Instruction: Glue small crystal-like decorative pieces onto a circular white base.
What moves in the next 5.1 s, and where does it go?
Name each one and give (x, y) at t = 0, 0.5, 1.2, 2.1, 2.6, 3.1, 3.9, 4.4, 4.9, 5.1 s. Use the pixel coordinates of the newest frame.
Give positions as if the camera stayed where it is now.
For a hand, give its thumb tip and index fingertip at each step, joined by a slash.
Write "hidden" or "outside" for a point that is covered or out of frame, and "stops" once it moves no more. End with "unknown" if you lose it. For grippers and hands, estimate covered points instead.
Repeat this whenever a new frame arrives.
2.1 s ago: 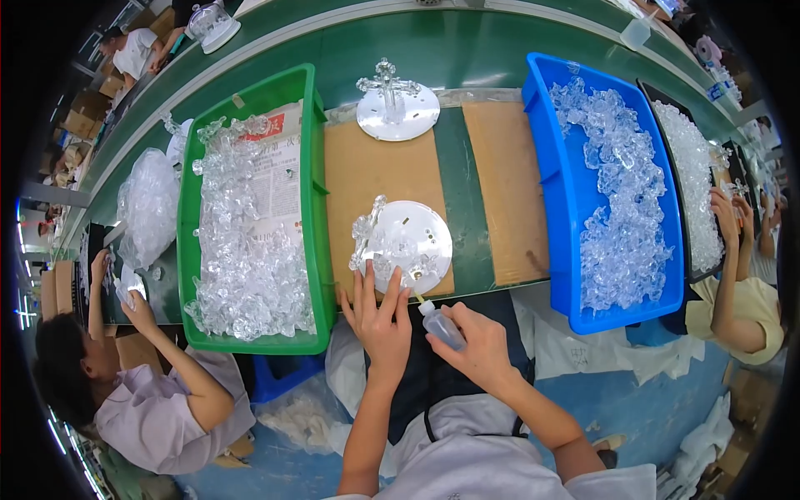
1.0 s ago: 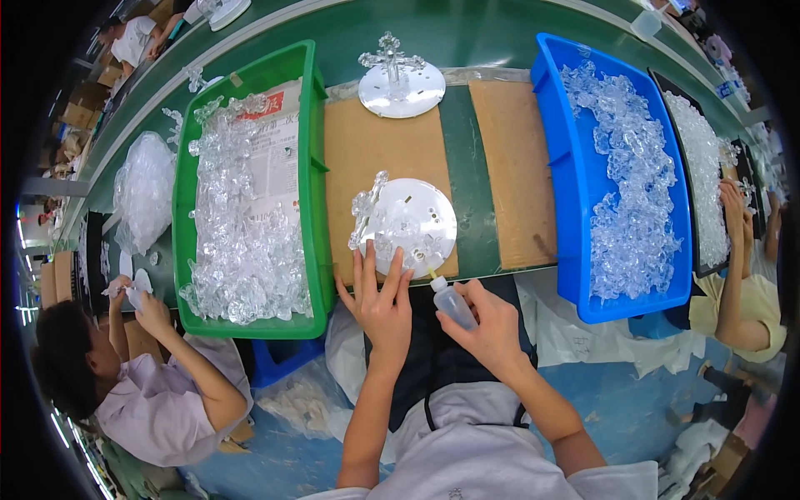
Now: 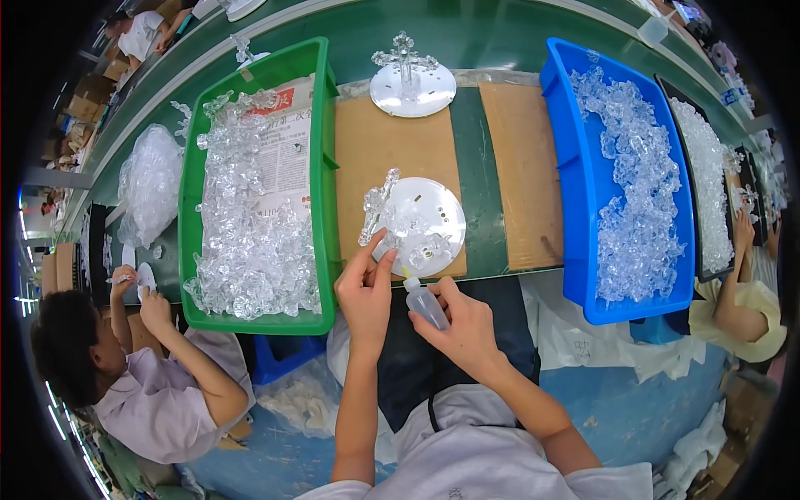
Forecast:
small glue bottle: (426, 305) (506, 210) hidden (503, 196) stops
white round base with crystal cross: (419, 226) (419, 226) (422, 223) (590, 35) stops
white round base with crystal cross: (255, 59) (255, 59) (255, 59) (371, 33) (407, 191) (399, 217) (399, 217) (408, 225) stops
clear crystal figurine: hidden hidden hidden hidden hidden (220, 158) (462, 252) (432, 242) (384, 243) (382, 244)
left hand: (393, 253)/(383, 232) (395, 255)/(382, 232) (409, 298)/(404, 279) (431, 253)/(424, 232) (271, 208)/(276, 184) (251, 175)/(251, 172) (412, 274)/(405, 250) (411, 288)/(403, 261) (414, 292)/(408, 262) (414, 294)/(410, 265)
right hand: (414, 315)/(434, 294) (486, 226)/(517, 195) (424, 192)/(400, 195) outside (424, 145)/(407, 132) (504, 202)/(463, 122) (464, 254)/(451, 229) (437, 252)/(440, 224) (398, 249)/(394, 227) (397, 248)/(392, 230)

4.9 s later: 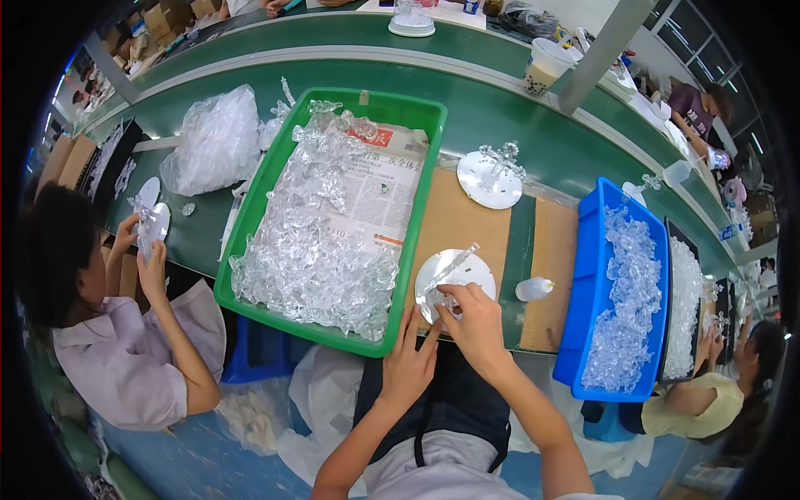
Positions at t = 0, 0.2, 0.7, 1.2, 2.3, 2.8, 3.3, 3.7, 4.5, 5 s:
small glue bottle: (534, 289) (534, 289) (534, 289) (534, 289) (534, 289) (534, 289) (534, 289) (534, 289) (465, 359) (473, 358)
clear crystal figurine: (440, 299) (438, 299) (443, 293) (439, 296) (455, 289) stops
clear crystal ornament piece: hidden hidden hidden hidden (602, 248) (484, 322) (467, 309) (473, 305) stops
left hand: (434, 346)/(440, 319) (433, 347)/(439, 322) (438, 345)/(442, 319) (439, 348)/(442, 328) (444, 343)/(440, 310) (444, 341)/(442, 310) (440, 340)/(435, 312) (433, 324)/(440, 305) (431, 322)/(436, 304) unknown
right hand: (440, 306)/(444, 288) (439, 306)/(441, 290) (445, 301)/(451, 281) (438, 300)/(447, 284) (595, 253)/(600, 240) (487, 330)/(490, 313) (462, 321)/(462, 313) (496, 327)/(502, 322) (449, 367)/(466, 353) (457, 363)/(474, 352)

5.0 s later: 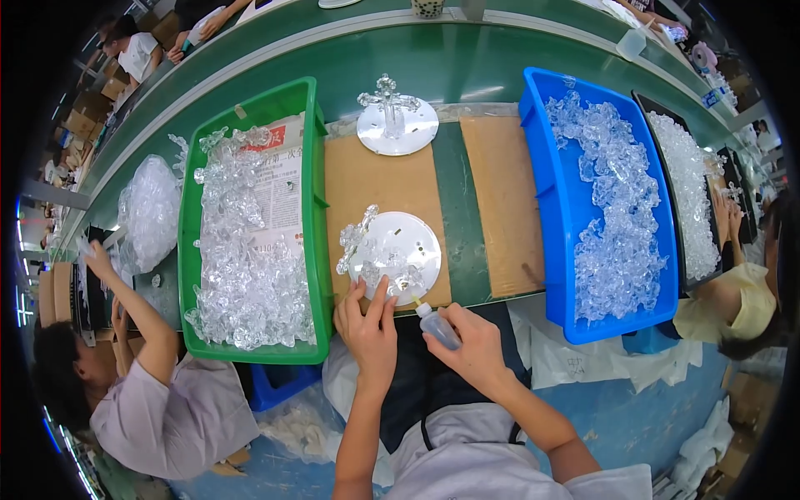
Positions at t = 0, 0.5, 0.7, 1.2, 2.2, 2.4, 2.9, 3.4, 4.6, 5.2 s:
small glue bottle: (439, 327) (440, 327) (439, 326) (453, 326) (409, 318) (421, 322) (479, 205) hidden (450, 213) (450, 213)
white round base with crystal cross: (398, 125) (398, 125) (398, 125) (398, 125) (398, 125) (398, 125) (398, 125) (398, 125) (379, 148) (387, 220)
right hand: (429, 334)/(445, 317) (429, 335)/(445, 316) (431, 334)/(445, 315) (443, 334)/(460, 314) (398, 325)/(417, 310) (411, 334)/(427, 310) (466, 222)/(493, 191) (393, 216)/(361, 182) (434, 111)/(412, 121) (413, 152)/(385, 142)

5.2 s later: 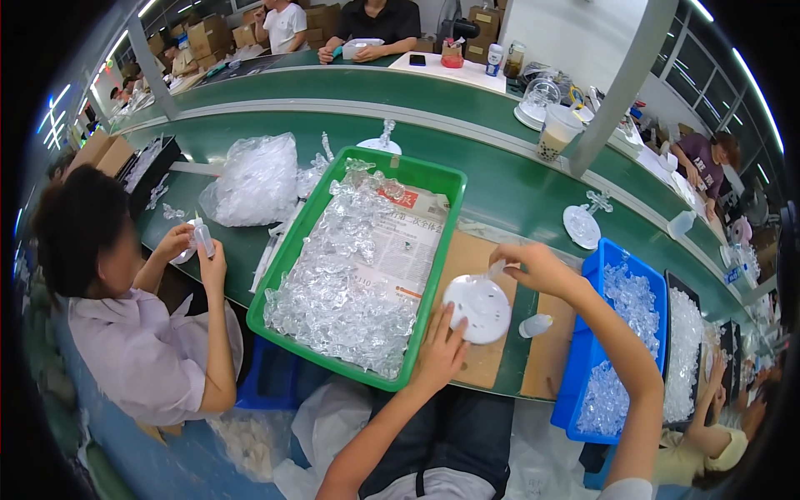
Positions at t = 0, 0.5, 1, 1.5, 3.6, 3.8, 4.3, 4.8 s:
white round base with crystal cross: (476, 309) (473, 328) stops
white round base with crystal cross: (379, 149) (379, 149) (379, 149) (379, 149) (379, 149) (379, 149) (516, 240) (501, 250)
clear crystal figurine: hidden (367, 244) (448, 323) (501, 350) (469, 342) (456, 338) stops
left hand: (466, 345)/(465, 318) (472, 366)/(468, 341) (447, 372)/(449, 347) (454, 374)/(456, 347) (470, 388)/(465, 357) (465, 390)/(458, 360) (453, 387)/(452, 360) (453, 382)/(455, 356)
right hand: (510, 269)/(496, 253) (367, 247)/(376, 231) (448, 339)/(439, 313) (496, 354)/(504, 346) (469, 351)/(482, 347) (530, 250)/(547, 237) (523, 223)/(524, 216) (603, 288)/(609, 279)

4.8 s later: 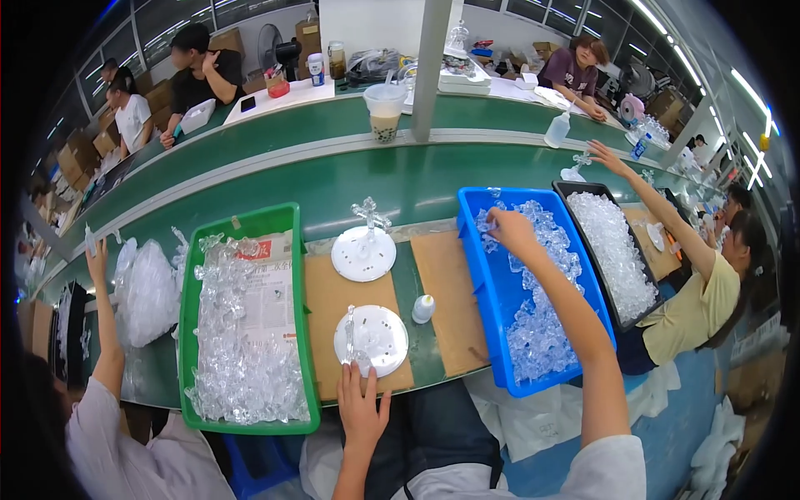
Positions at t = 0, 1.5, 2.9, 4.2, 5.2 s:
small glue bottle: (422, 309) (422, 309) (422, 380) (425, 382) (396, 389)
clear crystal ornament piece: (486, 225) (380, 346) stops
left hand: (386, 393)/(372, 370) (385, 387)/(376, 364) (380, 374)/(371, 356) (378, 373)/(370, 357) (360, 363)/(347, 346)
right hand: (491, 232)/(494, 220) (383, 344)/(392, 338) (420, 392)/(422, 370) (418, 393)/(425, 372) (391, 398)/(401, 386)

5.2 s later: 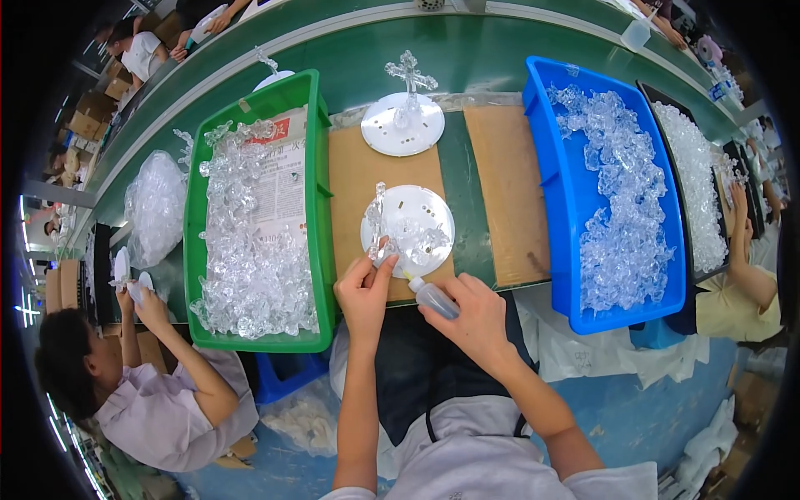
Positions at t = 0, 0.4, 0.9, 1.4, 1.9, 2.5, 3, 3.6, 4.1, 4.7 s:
small glue bottle: (434, 299) (468, 264) (496, 215) stops
white round base with crystal cross: (408, 230) (408, 230) (408, 230) (408, 230) (408, 230) (469, 4) (446, 22) stops
white round base with crystal cross: (275, 81) (275, 81) (275, 81) (275, 81) (275, 81) (275, 81) (412, 35) (403, 231) (409, 241) (428, 237)
clear crystal figurine: hidden hidden hidden hidden hidden hidden hidden hidden (260, 189) (428, 250)
left hand: (393, 259)/(379, 237) (389, 261)/(379, 254) (393, 269)/(386, 253) (413, 305)/(406, 290) (406, 303)/(401, 288) (406, 290)/(394, 268) (416, 288)/(402, 267) (432, 278)/(411, 248) (439, 284)/(422, 258) (437, 303)/(433, 276)
right hand: (427, 307)/(441, 292) (460, 277)/(480, 252) (499, 252)/(523, 218) (406, 251)/(414, 240) (413, 238)/(404, 206) outside (444, 16)/(449, 9) (401, 162)/(367, 158) (260, 199)/(262, 172) (422, 261)/(435, 247)

